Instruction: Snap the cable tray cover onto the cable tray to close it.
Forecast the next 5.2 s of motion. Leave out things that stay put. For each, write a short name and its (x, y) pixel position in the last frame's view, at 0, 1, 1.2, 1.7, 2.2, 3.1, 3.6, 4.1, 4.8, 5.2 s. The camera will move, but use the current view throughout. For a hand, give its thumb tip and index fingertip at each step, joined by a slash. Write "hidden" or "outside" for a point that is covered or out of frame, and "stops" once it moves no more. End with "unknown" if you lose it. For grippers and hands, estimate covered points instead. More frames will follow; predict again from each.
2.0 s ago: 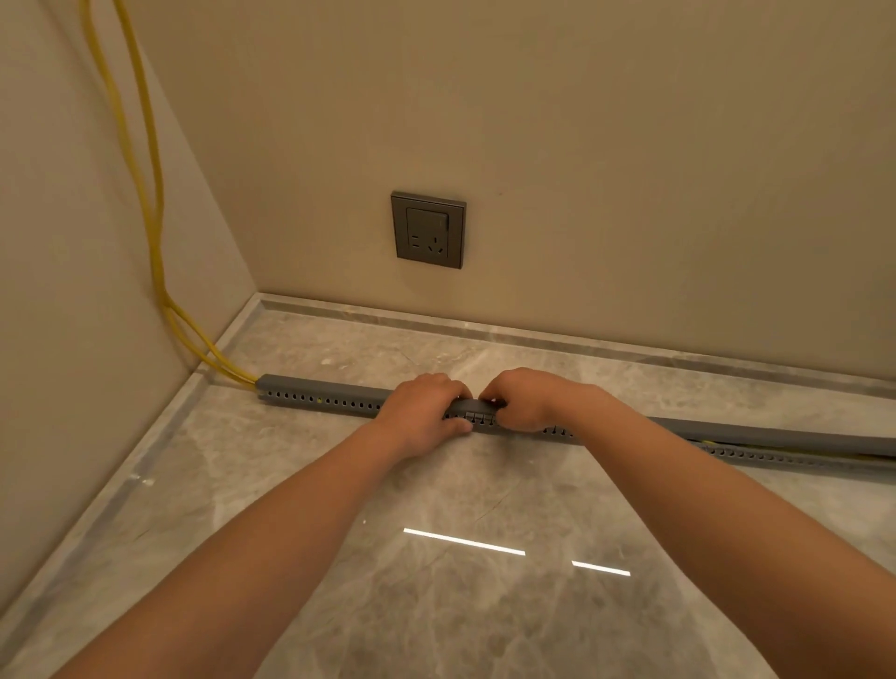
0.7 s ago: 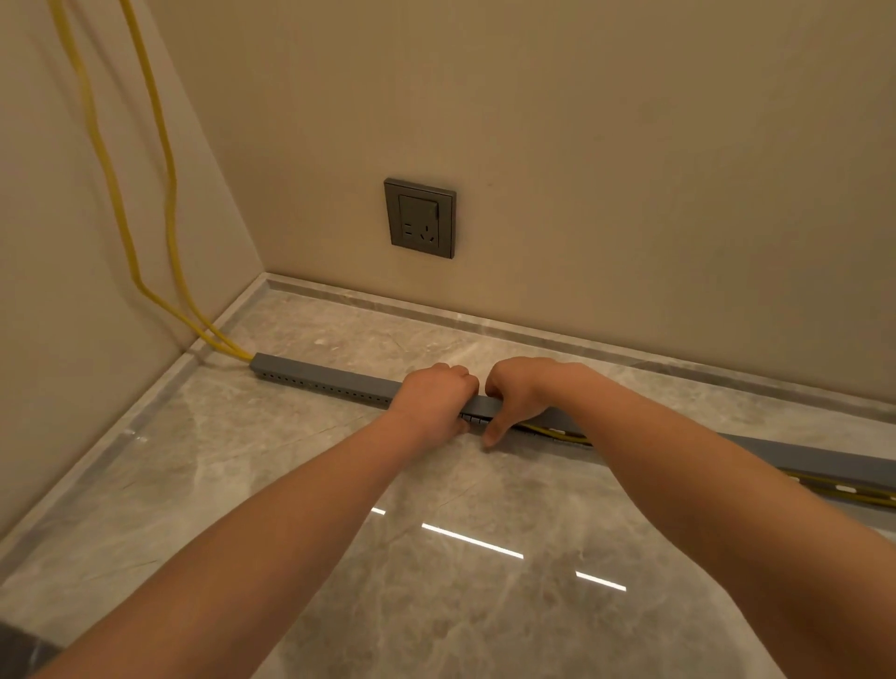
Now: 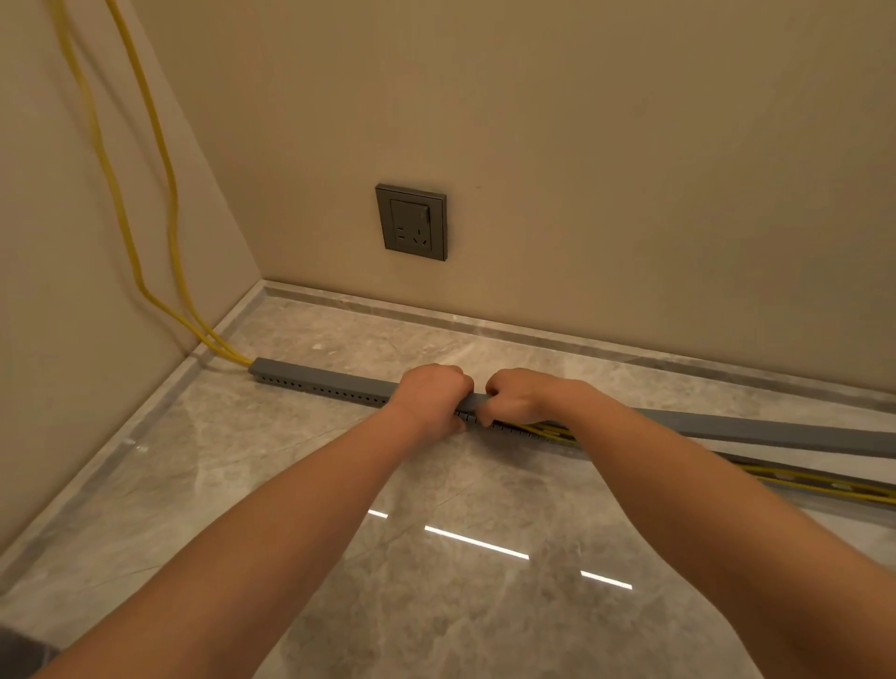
gray slotted cable tray: (557, 438) (538, 449) (536, 435) (514, 443) (507, 449) (517, 458) (522, 456) (514, 453) (507, 442) (506, 454)
long gray cable tray cover: (557, 412) (546, 421) (545, 405) (519, 413) (511, 419) (521, 428) (519, 421) (519, 417) (512, 406) (510, 417)
left hand: (465, 415)/(464, 396) (458, 422)/(470, 414) (460, 408)/(469, 378) (438, 387)/(411, 405) (429, 402)/(420, 406) (428, 399)/(417, 409) (415, 387)/(403, 400) (418, 389)/(404, 400) (414, 388)/(403, 395) (400, 390)/(403, 397)
right hand: (479, 419)/(495, 418) (467, 419)/(494, 411) (469, 396)/(494, 398) (443, 395)/(464, 409) (435, 398)/(456, 420) (477, 433)/(465, 428) (469, 412)/(446, 408) (454, 397)/(460, 395) (444, 380)/(461, 390) (442, 394)/(461, 393)

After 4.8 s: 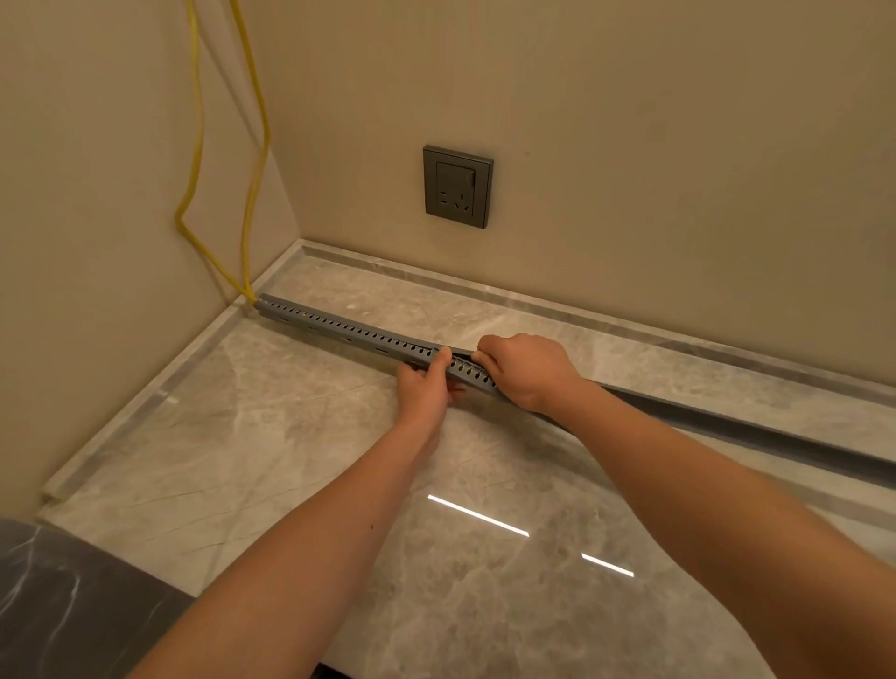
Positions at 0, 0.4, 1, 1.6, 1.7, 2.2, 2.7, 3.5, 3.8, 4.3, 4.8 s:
gray slotted cable tray: (532, 410) (530, 423) (522, 414) (521, 415) (524, 419) (521, 434) (518, 431) (511, 419) (512, 412) (520, 411) (520, 420)
long gray cable tray cover: (540, 375) (538, 386) (530, 380) (529, 380) (532, 383) (527, 386) (525, 388) (518, 378) (519, 370) (527, 372) (525, 383)
left hand: (445, 351)/(433, 358) (431, 353)/(432, 361) (432, 352)/(432, 358) (437, 351)/(432, 359) (441, 351)/(437, 360) (397, 349)/(452, 362) (395, 348)/(438, 364) (417, 336)/(449, 365) (437, 345)/(454, 355) (450, 355)/(446, 359) (446, 357)/(436, 371)
right hand: (477, 345)/(491, 357) (474, 358)/(490, 360) (464, 352)/(470, 355) (465, 348)/(481, 361) (466, 351)/(481, 361) (446, 356)/(462, 373) (443, 355)/(467, 378) (442, 352)/(469, 375) (448, 346)/(471, 367) (458, 349)/(481, 367) (456, 359)/(482, 382)

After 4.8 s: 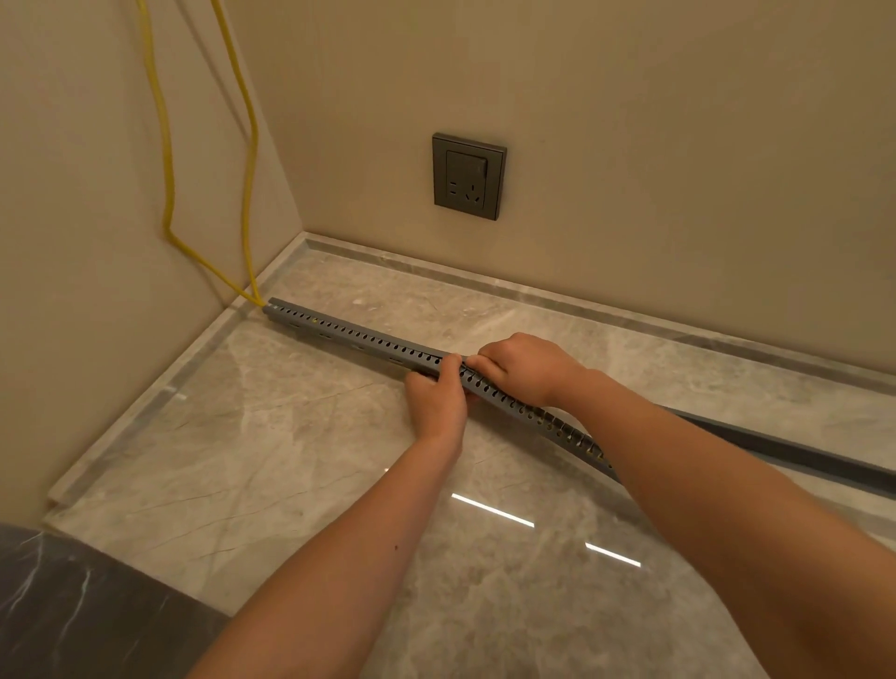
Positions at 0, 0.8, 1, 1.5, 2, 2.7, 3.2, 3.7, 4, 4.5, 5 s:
gray slotted cable tray: (535, 419) (547, 405) (551, 402) (534, 420) (526, 425) (524, 422) (532, 416) (538, 433) (541, 424) (541, 427) (578, 438)
long gray cable tray cover: (540, 381) (552, 369) (557, 364) (542, 378) (535, 387) (532, 383) (540, 390) (556, 410) (551, 396) (553, 407) (586, 408)
left hand: (458, 354)/(447, 368) (467, 346)/(477, 339) (464, 326)/(465, 303) (392, 332)/(427, 347) (372, 336)/(409, 346) (382, 344)/(429, 353) (464, 357)/(455, 361) (465, 365)/(452, 365) (464, 357)/(458, 363) (479, 376)/(489, 372) (481, 371)/(491, 385)
right hand: (468, 357)/(495, 380) (491, 353)/(514, 367) (498, 348)/(524, 362) (468, 352)/(489, 363) (463, 351)/(482, 378) (453, 345)/(465, 370) (478, 352)/(476, 377) (484, 374)/(471, 376) (472, 379)/(480, 390) (487, 394)/(491, 399) (488, 391)/(491, 373)

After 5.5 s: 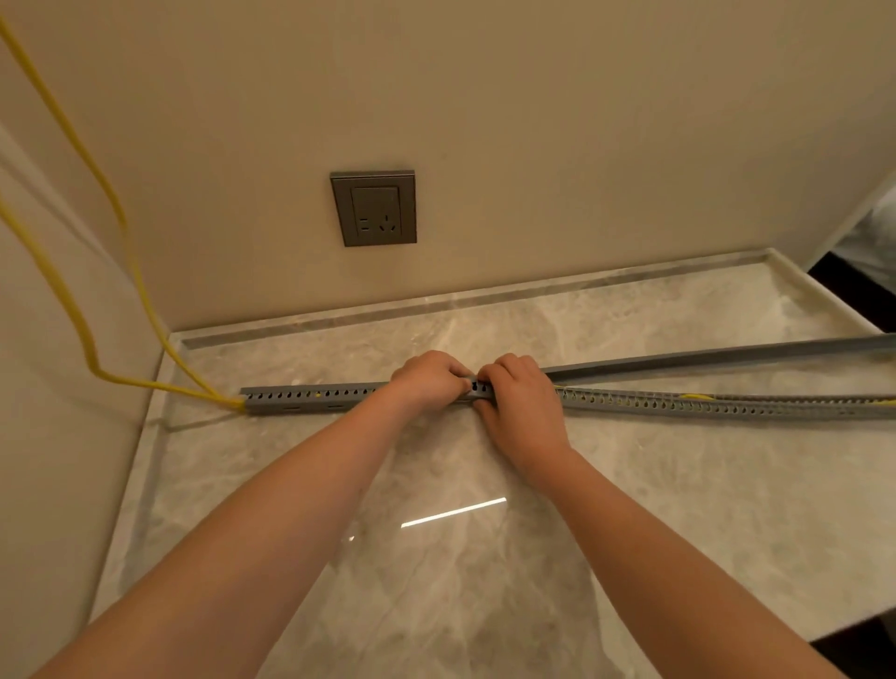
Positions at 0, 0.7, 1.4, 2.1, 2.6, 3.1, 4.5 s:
gray slotted cable tray: (577, 400) (574, 398) (540, 407) (538, 420) (541, 420) (541, 418) (554, 404)
long gray cable tray cover: (568, 372) (582, 369) (534, 385) (533, 401) (541, 401) (540, 396) (543, 374)
left hand: (466, 383)/(479, 381) (468, 367)/(476, 378) (479, 410)/(466, 370) (459, 417)/(455, 384) (460, 419)/(459, 383) (464, 407)/(442, 390) (469, 391)/(457, 407)
right hand: (478, 402)/(484, 386) (479, 375)/(479, 368) (485, 398)/(481, 400) (475, 415)/(477, 405) (474, 415)/(490, 405) (479, 403)/(499, 403) (466, 380)/(500, 396)

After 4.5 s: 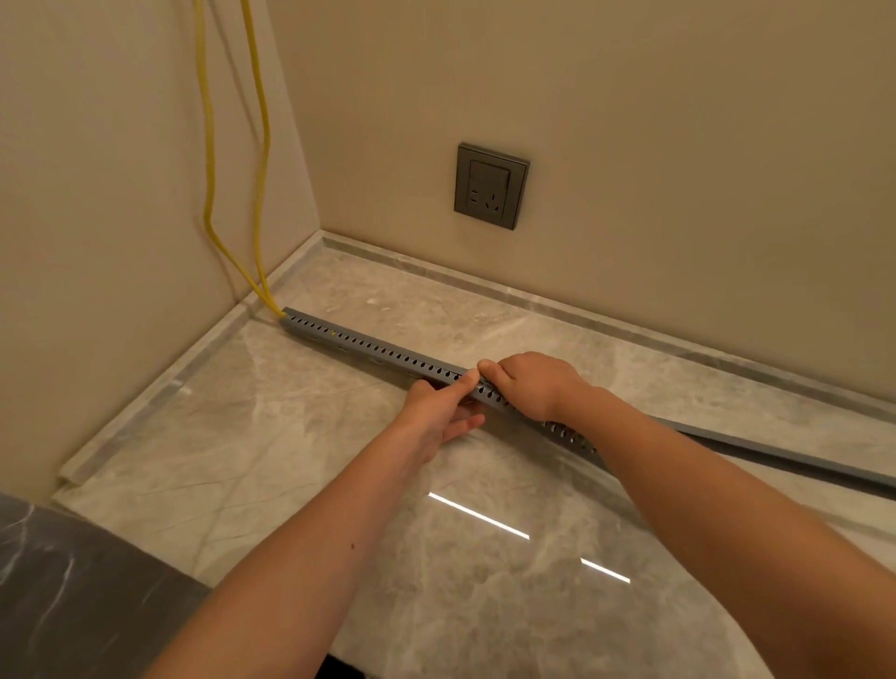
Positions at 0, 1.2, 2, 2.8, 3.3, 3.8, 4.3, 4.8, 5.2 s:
gray slotted cable tray: (552, 431) (513, 436) (532, 421) (549, 417) (571, 440) (510, 391) (542, 382) (546, 387) (546, 391)
long gray cable tray cover: (554, 396) (524, 389) (541, 385) (559, 395) (561, 407) (539, 396) (553, 367) (555, 375) (551, 379)
left hand: (479, 373)/(467, 384) (399, 356)/(438, 367) (438, 351)/(471, 368) (507, 383)/(500, 372) (497, 379)/(481, 368) (495, 372)/(489, 367) (492, 333)/(490, 344) (524, 369)/(514, 370) (525, 349)/(523, 368)
right hand: (478, 359)/(505, 394) (449, 374)/(477, 388) (472, 361)/(498, 381) (505, 356)/(509, 390) (495, 397)/(492, 380) (495, 395)/(498, 372) (533, 385)/(540, 354) (527, 387)/(553, 370) (529, 388)/(551, 374)

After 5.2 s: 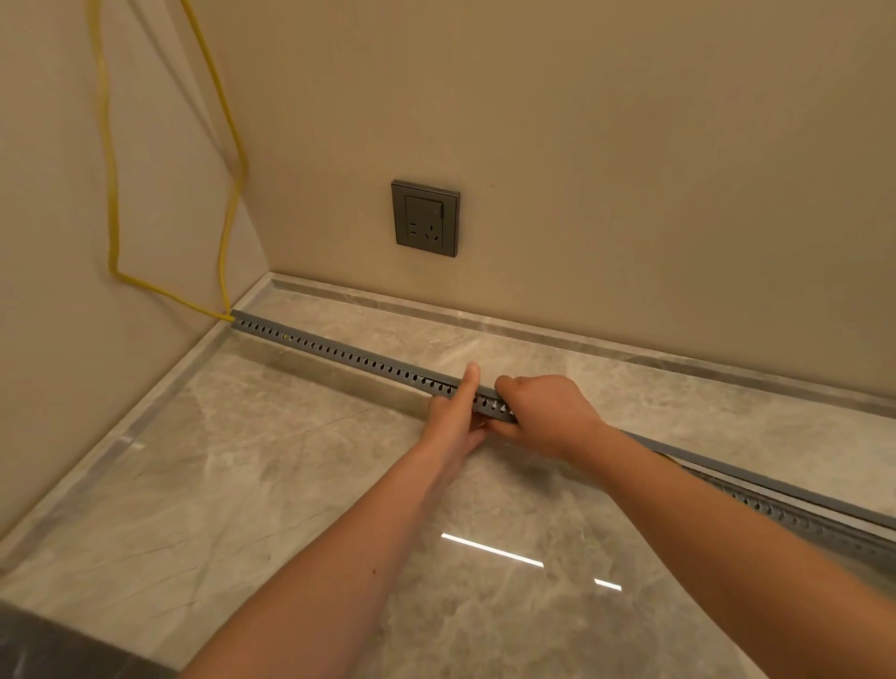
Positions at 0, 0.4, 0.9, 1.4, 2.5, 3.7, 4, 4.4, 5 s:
gray slotted cable tray: (501, 410) (499, 412) (501, 415) (523, 431) (498, 415) (525, 432) (530, 438) (563, 452) (589, 456)
long gray cable tray cover: (504, 398) (505, 398) (504, 400) (515, 411) (502, 403) (526, 421) (531, 427) (561, 436) (584, 438)
left hand: (476, 370)/(479, 389) (472, 375)/(470, 394) (484, 404)/(474, 402) (478, 405)/(462, 401) (462, 355)/(460, 365) (488, 385)/(483, 393) (513, 426)/(515, 451) (533, 421)/(538, 433) (591, 448)/(587, 445)
right hand: (483, 409)/(504, 392) (481, 414)/(503, 403) (480, 419)/(503, 410) (497, 418)/(479, 410) (500, 422)/(508, 420) (525, 447)/(539, 440) (538, 454)/(534, 444) (573, 446)/(559, 434) (603, 445)/(604, 467)

